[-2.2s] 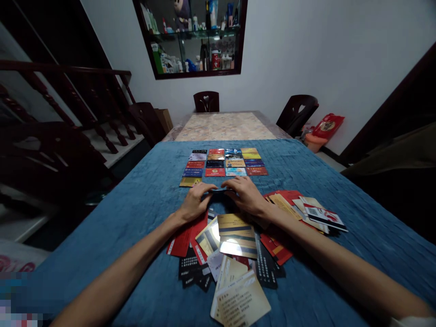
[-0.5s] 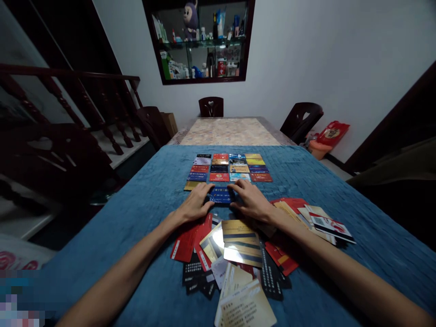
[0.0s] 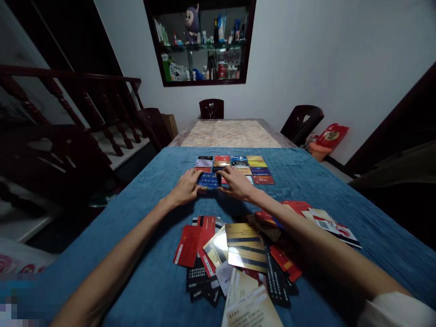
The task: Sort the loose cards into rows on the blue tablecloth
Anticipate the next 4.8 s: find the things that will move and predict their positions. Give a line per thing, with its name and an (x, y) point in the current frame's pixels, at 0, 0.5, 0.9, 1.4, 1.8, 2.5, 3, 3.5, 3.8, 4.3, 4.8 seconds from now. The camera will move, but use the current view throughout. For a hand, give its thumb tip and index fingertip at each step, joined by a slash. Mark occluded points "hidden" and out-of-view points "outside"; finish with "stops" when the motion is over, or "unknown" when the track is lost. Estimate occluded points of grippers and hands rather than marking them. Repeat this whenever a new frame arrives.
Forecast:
blue card: (208, 181) (197, 176) (197, 177) stops
red card: (187, 245) (187, 245) (187, 245) (187, 245) (187, 245) (187, 245) (187, 245) (184, 247) (185, 235) (191, 212) (203, 205)
left hand: (200, 186)/(206, 173) (190, 181)/(196, 172) (191, 183)/(195, 174) (191, 183)/(196, 177) (192, 182)/(195, 178) (185, 180)/(193, 176) (194, 179)/(201, 176) (198, 196)/(205, 195) (194, 195)/(202, 195) (196, 196)/(198, 200) (198, 196)/(199, 202)
right hand: (219, 188)/(217, 175) (205, 182)/(205, 173) (204, 183)/(205, 176) (206, 183)/(206, 179) (208, 183)/(206, 179) (212, 188)/(207, 185) (202, 238)/(190, 234) (200, 241)/(189, 234) (195, 231)/(193, 227) (201, 207)/(201, 208) (208, 197)/(208, 198)

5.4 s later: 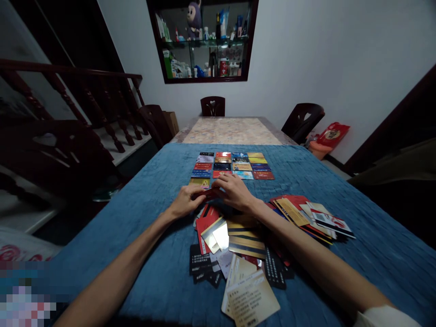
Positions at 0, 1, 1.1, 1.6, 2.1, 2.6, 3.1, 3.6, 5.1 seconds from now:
red card: (210, 193) (217, 191) (218, 192) (226, 192) (230, 192) (230, 192) (230, 192) (228, 174) (224, 172)
left hand: (205, 196)/(209, 195) (207, 192)/(207, 192) (207, 193)/(208, 192) (213, 192)/(218, 190) (218, 195)/(226, 187) (221, 200)/(225, 187) (221, 200)/(225, 186) (217, 182)/(221, 171) (216, 177)/(218, 176)
right hand: (214, 190)/(213, 188) (224, 187)/(221, 188) (227, 186)/(223, 188) (236, 190)/(231, 190) (238, 194)/(234, 187) (239, 201)/(234, 187) (240, 200)/(236, 188) (235, 183)/(231, 170) (230, 178)/(229, 176)

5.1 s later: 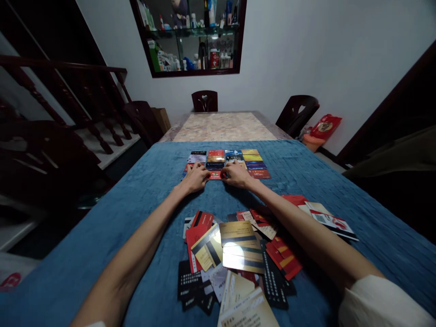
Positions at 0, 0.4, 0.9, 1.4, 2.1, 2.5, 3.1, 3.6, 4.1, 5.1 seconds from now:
gold card with black stripes: (241, 245) (241, 245) (241, 245) (242, 241) (233, 223) (231, 217) (227, 204) (226, 202) (226, 200) (225, 194)
left hand: (208, 179)/(210, 178) (208, 178)/(210, 178) (221, 187)/(223, 186) (233, 236)/(234, 235) (228, 234)/(231, 226) (225, 226)/(229, 224) (216, 206)/(224, 205) (213, 206)/(222, 197) (211, 204)/(221, 197) (210, 197)/(218, 189)
right hand: (223, 179)/(222, 177) (224, 178)/(221, 174) (239, 193)/(236, 195) (243, 215)/(242, 217) (243, 229)/(238, 222) (241, 224)/(237, 219) (240, 203)/(230, 199) (240, 203)/(232, 195) (240, 201)/(232, 194) (237, 201)/(232, 188)

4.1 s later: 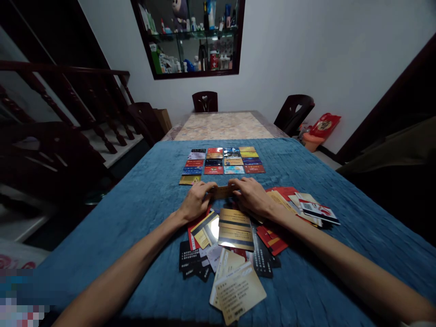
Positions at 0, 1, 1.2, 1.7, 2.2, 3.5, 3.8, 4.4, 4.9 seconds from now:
gold card with black stripes: (223, 192) (221, 186) (222, 184) (222, 179) (216, 160) (214, 155) stops
left hand: (209, 194)/(218, 189) (207, 188)/(215, 181) (210, 187)/(217, 179) (212, 187)/(219, 171) (209, 167)/(214, 157) (208, 159)/(210, 158) stops
right hand: (235, 192)/(228, 186) (233, 192)/(228, 180) (236, 190)/(229, 177) (233, 185)/(229, 174) (225, 167)/(224, 158) (222, 159)/(220, 157) (222, 158)/(219, 157) (223, 159)/(220, 157) (223, 158)/(221, 153)

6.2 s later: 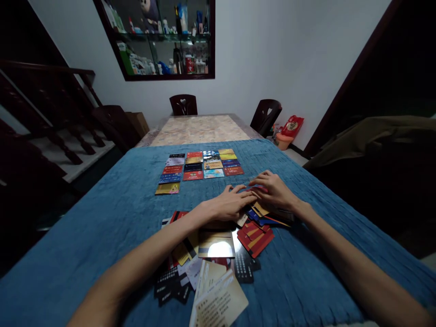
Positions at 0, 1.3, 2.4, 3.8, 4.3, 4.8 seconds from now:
orange-gold card: (259, 200) (238, 202) (236, 194) (235, 187) (237, 186) (232, 177)
left hand: (240, 211)/(260, 204) (227, 205)/(230, 207) (222, 194)/(224, 199) (223, 186)/(230, 185) (226, 192)/(233, 179) (220, 186)/(230, 170)
right hand: (252, 189)/(248, 188) (245, 203)/(239, 202) (247, 196)/(238, 187) (245, 193)/(240, 178) (246, 194)/(243, 176) (241, 186)/(236, 171)

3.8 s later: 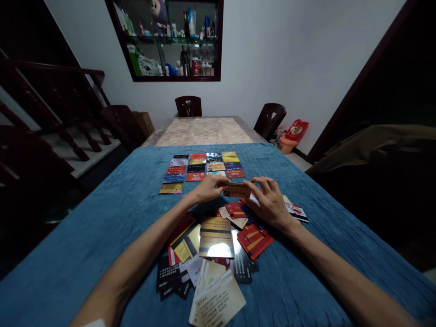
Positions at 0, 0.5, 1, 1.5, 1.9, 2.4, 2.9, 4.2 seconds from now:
orange-gold card: (237, 190) (239, 188) (235, 179) (218, 162) stops
left hand: (226, 188)/(232, 187) (228, 194)/(236, 181) (223, 188)/(232, 173) (209, 168)/(212, 164) (208, 169)/(211, 166) (209, 170)/(212, 168) (209, 171)/(212, 170) (258, 204)/(262, 199)
right hand: (247, 196)/(242, 181) (248, 197)/(246, 179) (243, 189)/(238, 174) (225, 166)/(222, 161) (223, 168)/(221, 166) (223, 170)/(221, 169) (222, 170)/(221, 168) (266, 183)/(261, 182)

